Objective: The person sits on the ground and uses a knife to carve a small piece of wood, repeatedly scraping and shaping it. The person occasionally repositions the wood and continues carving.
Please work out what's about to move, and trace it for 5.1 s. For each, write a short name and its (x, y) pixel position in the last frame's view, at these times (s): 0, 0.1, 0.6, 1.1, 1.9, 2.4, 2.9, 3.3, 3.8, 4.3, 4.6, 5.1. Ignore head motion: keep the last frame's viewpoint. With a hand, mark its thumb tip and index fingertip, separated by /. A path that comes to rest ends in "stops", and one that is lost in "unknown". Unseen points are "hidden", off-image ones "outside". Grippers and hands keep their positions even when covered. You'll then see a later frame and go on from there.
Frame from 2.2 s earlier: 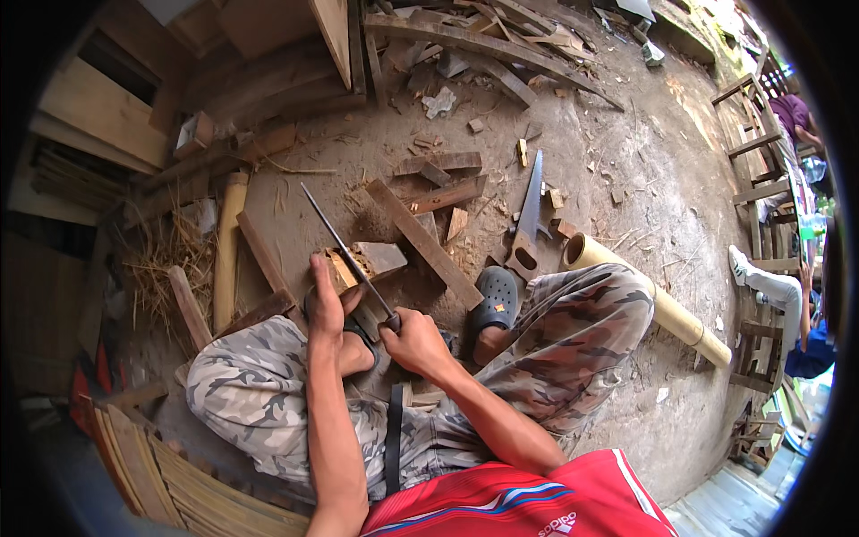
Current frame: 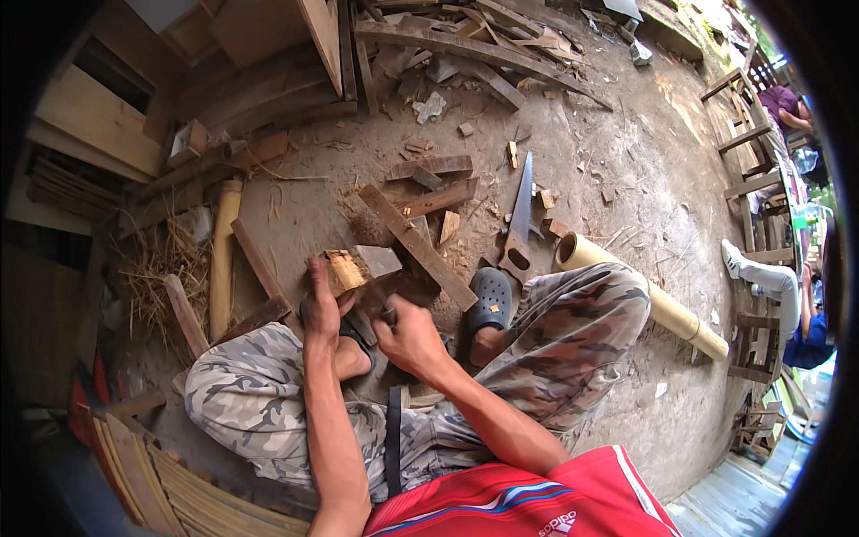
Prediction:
long machete knife: (368, 279) (349, 270) (354, 242) (363, 236) (374, 245) (360, 274) (361, 257) (350, 245) (364, 237) (353, 267) (358, 264) (351, 264)
left hand: (306, 260)/(338, 259) (302, 261)/(335, 258) (304, 257)/(327, 255) (314, 250)/(337, 250) (316, 250)/(342, 251) (303, 253)/(334, 254) (291, 255)/(322, 253) stops

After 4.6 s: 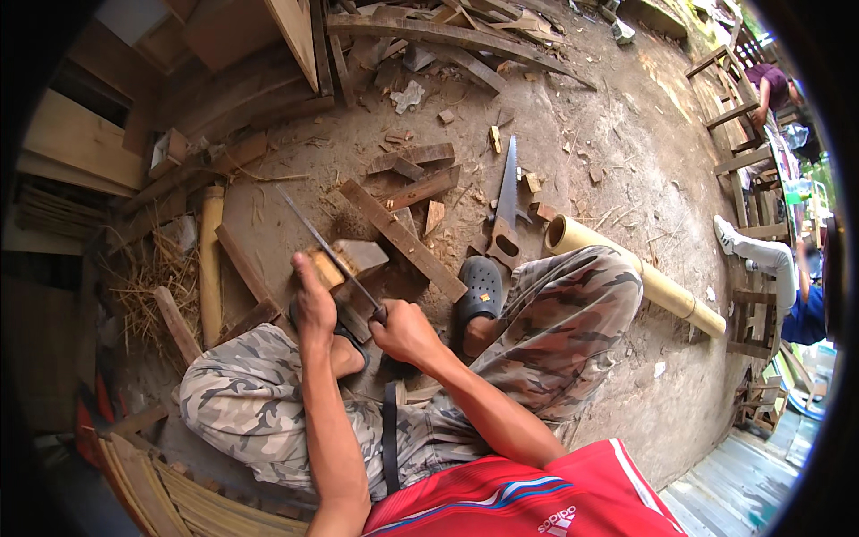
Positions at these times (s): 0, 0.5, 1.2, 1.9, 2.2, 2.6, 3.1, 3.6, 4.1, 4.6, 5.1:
long machete knife: (341, 266) (334, 267) (337, 269) (334, 274) (335, 273) (336, 269) (332, 237) (333, 283) (325, 245) (331, 264) (339, 232)
left hand: (288, 259)/(309, 254) (284, 267)/(306, 260) (285, 271)/(310, 264) (283, 272)/(309, 266) (283, 266)/(301, 259) (281, 271)/(306, 263) (280, 274)/(305, 263) (274, 278)/(299, 268) (282, 270)/(311, 262) stops
right hand: (371, 317)/(378, 318) (368, 321)/(374, 320) (368, 319)/(381, 323) (371, 327)/(382, 326) (367, 325)/(382, 326) (365, 318)/(376, 322) (356, 319)/(368, 319) (366, 333)/(376, 334) (361, 319)/(370, 319) stops

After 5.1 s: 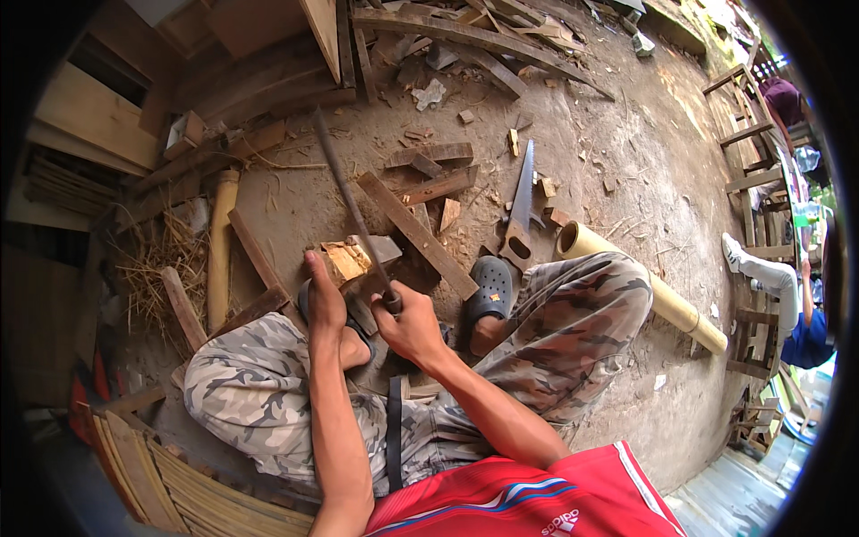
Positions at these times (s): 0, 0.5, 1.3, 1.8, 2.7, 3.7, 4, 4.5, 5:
long machete knife: (358, 223) (347, 240) (359, 249) (393, 230) (377, 198) (394, 241) (366, 272) (381, 242) (361, 280)
notched wooden block: (353, 258) (352, 260) (360, 258) (359, 252) (355, 257) (351, 263) (345, 261) (341, 262) (335, 265)
left hand: (300, 256)/(325, 249) (299, 255)/(318, 250) (314, 252)/(332, 250) (313, 247)/(328, 242) (318, 248)/(330, 245) (303, 256)/(312, 251) (296, 255)/(317, 251) (286, 259)/(312, 252) (281, 262)/(306, 255)
right hand: (375, 306)/(386, 310) (376, 305)/(386, 307) (386, 309)/(397, 309) (427, 277)/(436, 273) (368, 258)/(390, 254) (397, 280)/(406, 277) (393, 317)/(397, 311) (396, 307)/(399, 301) (390, 319)/(398, 315)

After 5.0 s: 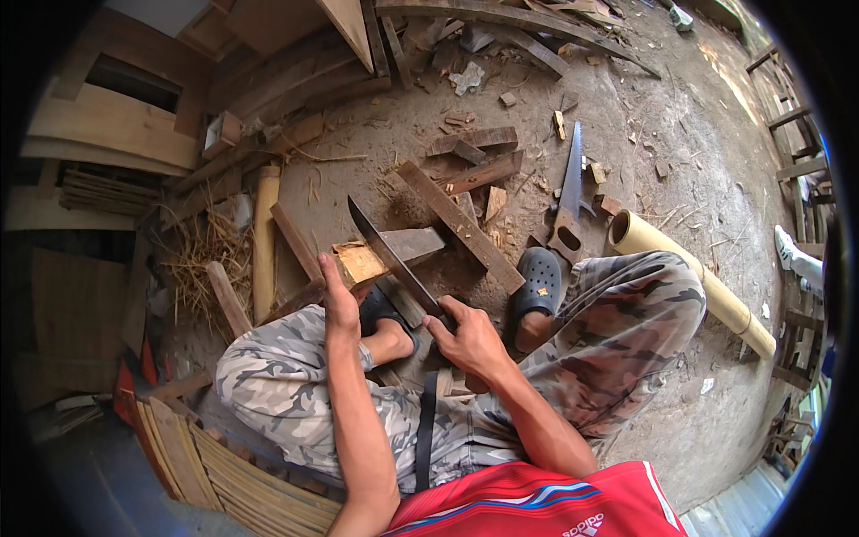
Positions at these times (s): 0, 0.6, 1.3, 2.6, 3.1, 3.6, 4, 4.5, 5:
long machete knife: (400, 271) (426, 230) (396, 252) (431, 234) (486, 219) (468, 193) (413, 198) (408, 189) (413, 143)
notched wooden block: (376, 255) (380, 252) (383, 252) (377, 251) (376, 252) (384, 295) (380, 284) (371, 268) (400, 236)
left hand: (318, 254)/(347, 245) (324, 250)/(355, 241) (322, 250)/(349, 240) (379, 249)/(364, 244) (373, 252)/(361, 247) (309, 269)/(361, 248) (290, 223)/(349, 213) (294, 229)/(339, 202) (368, 269)/(363, 247)
right hand: (429, 313)/(439, 308) (437, 303)/(442, 300) (426, 316)/(433, 296) (442, 302)/(451, 273) (509, 302)/(513, 272) (489, 274)/(508, 272) (425, 318)/(443, 285) (407, 298)/(424, 267) (402, 274)/(419, 236)

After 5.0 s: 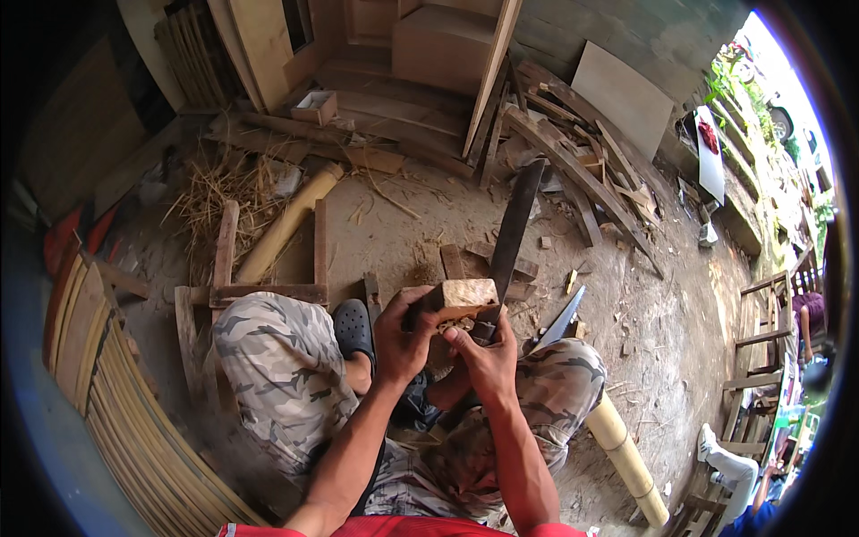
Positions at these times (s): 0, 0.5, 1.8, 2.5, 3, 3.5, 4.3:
long machete knife: (507, 248) (504, 252) (437, 342) (438, 341) (435, 339) (427, 328) (440, 332)
notched wooden block: (463, 302) (460, 323) (418, 348) (421, 340) (420, 340) (418, 345) (426, 330)
left hand: (436, 311)/(429, 293) (458, 345)/(439, 309) (409, 349)/(404, 338) (418, 351)/(405, 333) (418, 348)/(406, 332) (400, 310)/(426, 314) (413, 304)/(424, 316)
right hand: (448, 328)/(467, 309) (458, 329)/(469, 308) (438, 409)/(448, 379) (442, 409)/(452, 381) (441, 408)/(451, 378) (432, 399)/(442, 373) (450, 404)/(453, 383)

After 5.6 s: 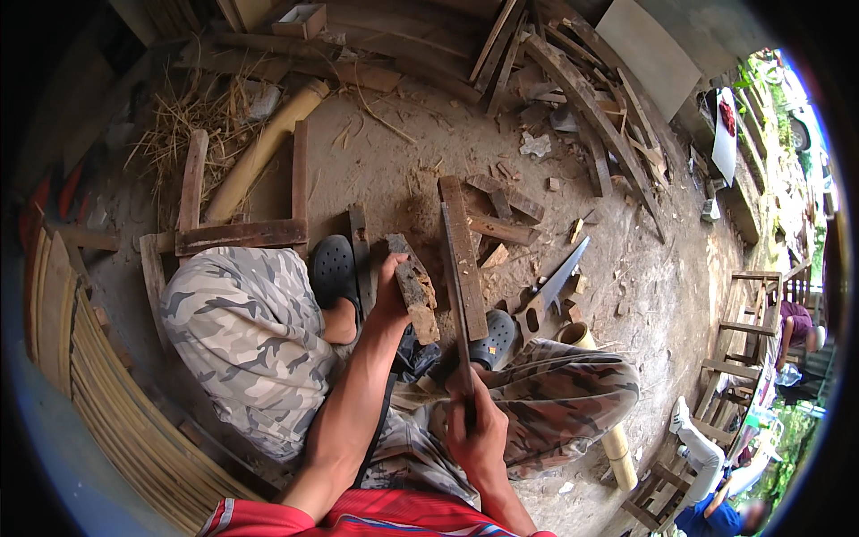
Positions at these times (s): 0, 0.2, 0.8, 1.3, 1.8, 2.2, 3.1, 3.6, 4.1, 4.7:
long machete knife: (459, 315) (445, 313) (439, 316) (439, 310) (445, 328) (447, 327) (421, 281) (418, 283) (428, 246) (363, 236)
notched wooden block: (415, 290) (417, 290) (414, 285) (420, 276) (419, 280) (418, 277) (398, 258) (425, 296) stops
left hand: (402, 254)/(416, 261) (405, 253)/(415, 261) (404, 250)/(419, 262) (408, 245)/(426, 257) (405, 247)/(422, 258) (406, 245)/(425, 254) (373, 230)/(399, 231) (509, 211)/(532, 136) (505, 152)/(507, 71) (372, 277)/(392, 275)
right hand: (455, 401)/(465, 367) (451, 397)/(460, 361) (447, 397)/(456, 361) (450, 397)/(458, 361) (447, 398)/(456, 368) (451, 402)/(456, 375) (438, 361)/(452, 333) (435, 348)/(446, 299) (440, 319)/(450, 271) (428, 251)/(404, 249)

